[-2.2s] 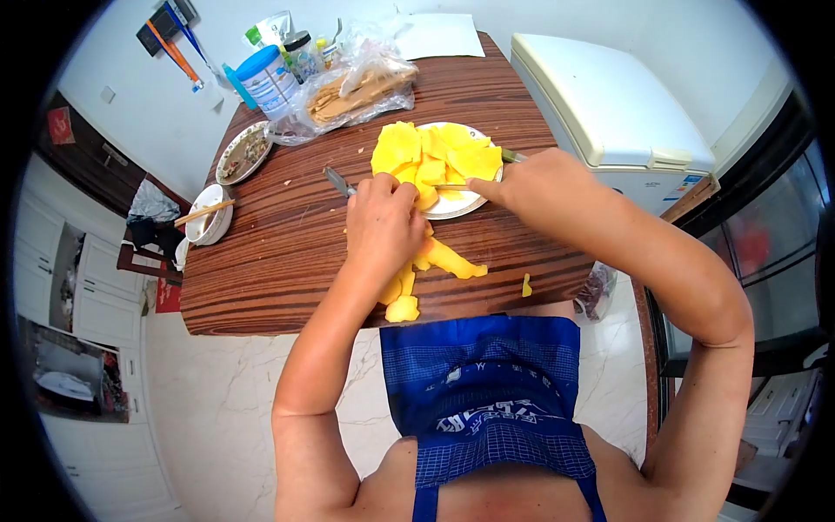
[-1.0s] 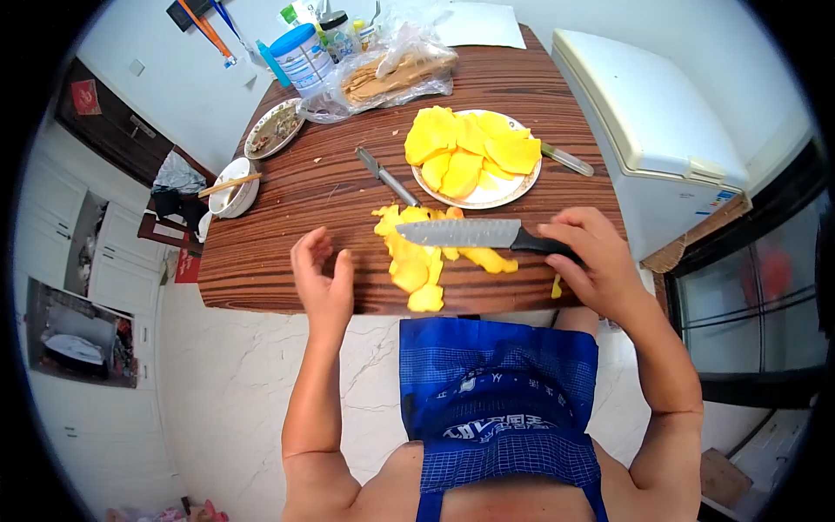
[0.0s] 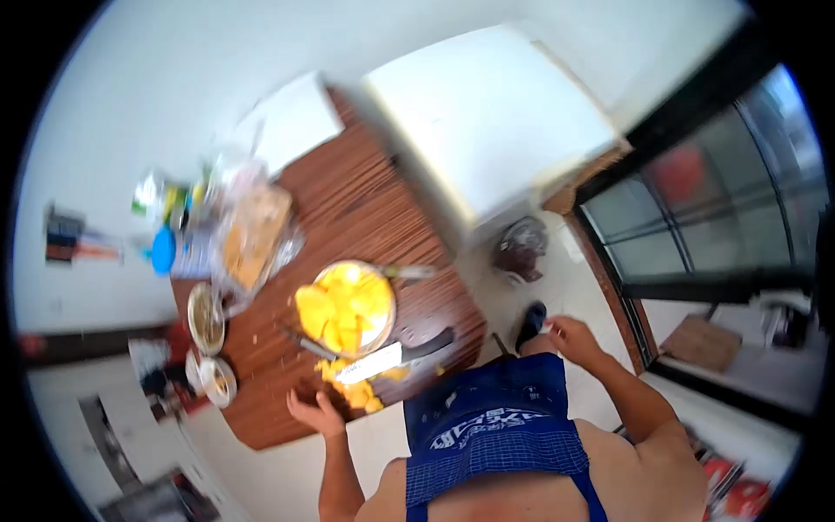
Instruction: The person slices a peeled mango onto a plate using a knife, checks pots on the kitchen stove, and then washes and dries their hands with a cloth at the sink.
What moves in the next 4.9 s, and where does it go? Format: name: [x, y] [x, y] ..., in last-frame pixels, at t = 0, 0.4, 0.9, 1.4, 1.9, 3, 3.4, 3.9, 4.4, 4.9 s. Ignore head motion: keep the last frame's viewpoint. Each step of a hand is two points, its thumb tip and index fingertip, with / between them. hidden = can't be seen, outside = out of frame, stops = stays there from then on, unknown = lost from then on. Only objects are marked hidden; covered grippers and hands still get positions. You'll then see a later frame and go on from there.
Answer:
left hand: [319, 395]/[290, 392] [384, 351]/[355, 351] [560, 256]/[547, 231] [624, 260]/[618, 243] [673, 294]/[661, 285] [730, 209]/[722, 204] [743, 185]/[737, 180] [792, 204]/[794, 205] [815, 277]/[815, 278] [810, 289]/[811, 289]
right hand: [549, 333]/[545, 325] [636, 371]/[634, 366] [635, 417]/[635, 416] [676, 410]/[674, 410] [746, 330]/[745, 327] [806, 257]/[805, 260] [811, 280]/[811, 285] [811, 289]/[808, 296] unknown

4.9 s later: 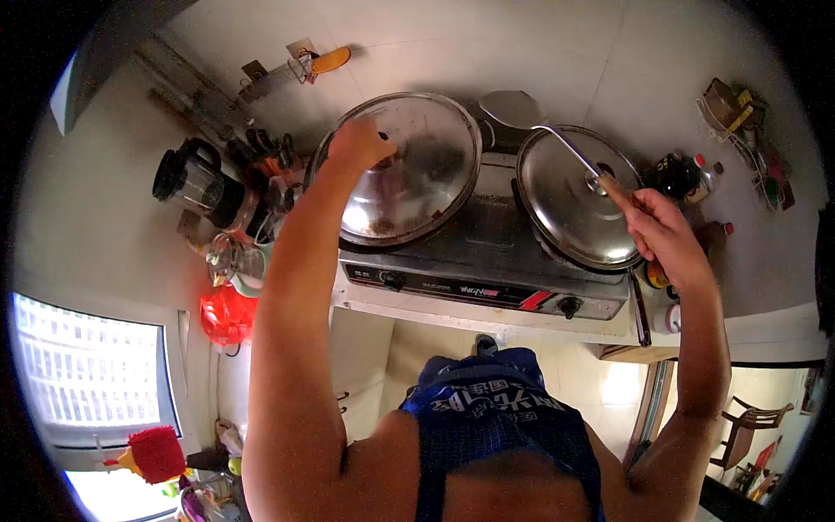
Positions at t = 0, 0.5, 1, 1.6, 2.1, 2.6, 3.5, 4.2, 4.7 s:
metal spatula with wooden handle: [566, 142] [501, 153] [424, 164] [498, 183] [502, 144] [408, 150] [391, 180] stops
large steel wok lid with black knob: [395, 167] [322, 116] [328, 136] [357, 155] [391, 173] [387, 180] [380, 182] stops
left hand: [386, 148]/[368, 134] [285, 110]/[286, 117] [285, 126]/[290, 136] [338, 130]/[324, 120] [383, 148]/[366, 136] [375, 159]/[349, 136] [343, 424]/[333, 413] [321, 478]/[314, 471] [329, 465]/[324, 455]
right hand: [627, 211]/[623, 210] [554, 176]/[555, 158] [456, 190]/[452, 182] [563, 225]/[551, 191] [547, 208]/[550, 189] [435, 187]/[448, 164] [400, 311]/[413, 306] [395, 277]/[413, 273] [409, 310]/[418, 308]

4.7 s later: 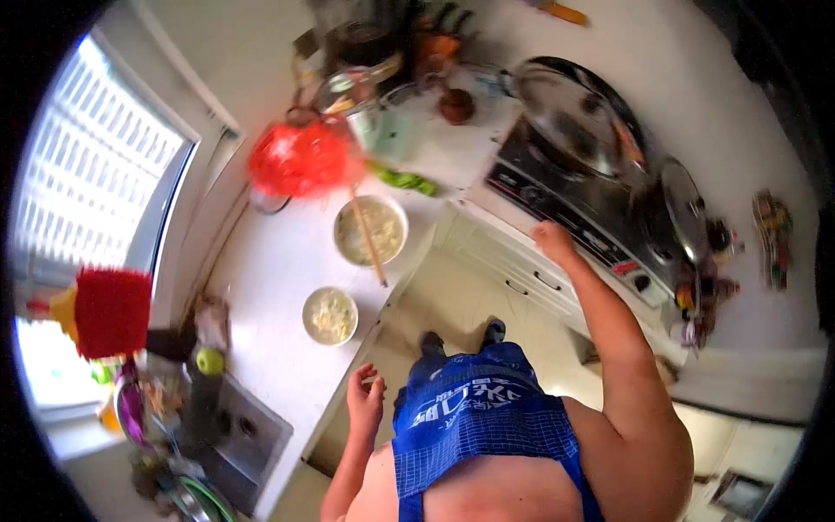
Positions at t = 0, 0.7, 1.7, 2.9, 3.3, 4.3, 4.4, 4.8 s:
left hand: [379, 381]/[370, 368] [521, 366]/[521, 348] [679, 403]/[680, 397] [629, 506]/[625, 508] outside outside outside [245, 507]/[242, 499]
right hand: [529, 233]/[532, 236] [554, 449]/[553, 452] [559, 486]/[555, 486] [567, 387]/[563, 385] [535, 425]/[532, 420] [394, 442]/[384, 434] [352, 445]/[336, 442] [216, 387]/[197, 382]

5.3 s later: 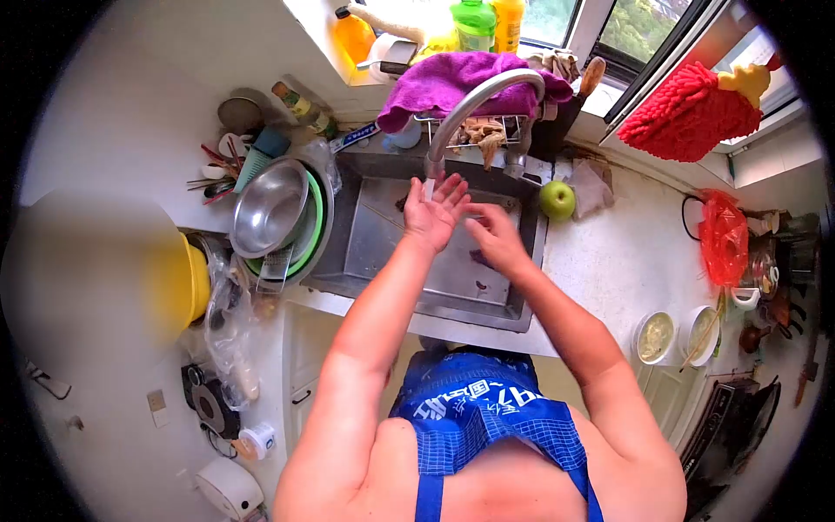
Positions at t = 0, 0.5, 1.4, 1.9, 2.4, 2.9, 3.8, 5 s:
purple cloth: [463, 82] [463, 82] [463, 82] [463, 82] [453, 75] [296, 238] [365, 392] [386, 370]
left hand: [410, 179]/[441, 175] [421, 189]/[427, 192] [448, 194]/[446, 190] [429, 191]/[417, 178] [361, 84]/[364, 96] [282, 160]/[263, 178] [339, 379]/[367, 398] [424, 344]/[417, 315]
right hand: [466, 224]/[464, 209] [426, 186]/[418, 195] [449, 196]/[448, 209] [536, 164]/[534, 163] [530, 176]/[523, 168] [346, 285]/[325, 242] [347, 361]/[332, 364] [412, 375]/[385, 355]

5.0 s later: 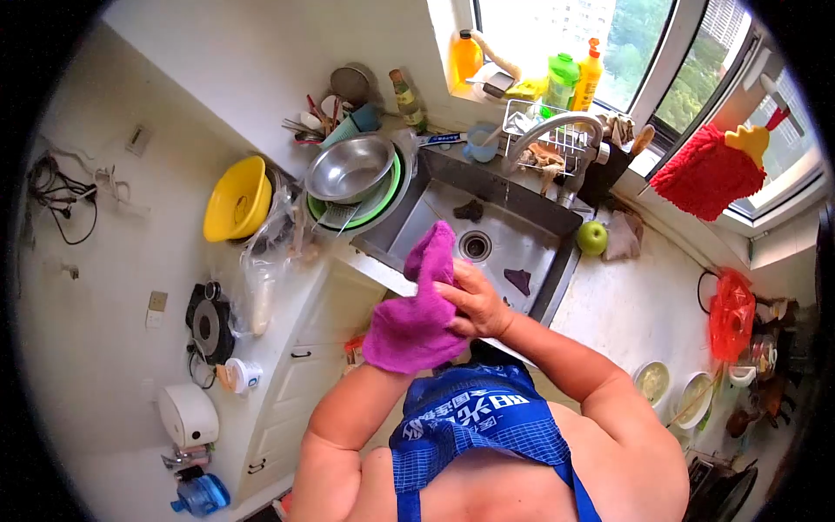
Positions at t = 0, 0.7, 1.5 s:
purple cloth: [420, 311] [555, 126] hidden
left hand: [460, 300]/[460, 276] [377, 406]/[384, 400] outside
right hand: [443, 320]/[430, 288] [553, 121]/[564, 93] [392, 404]/[386, 399]

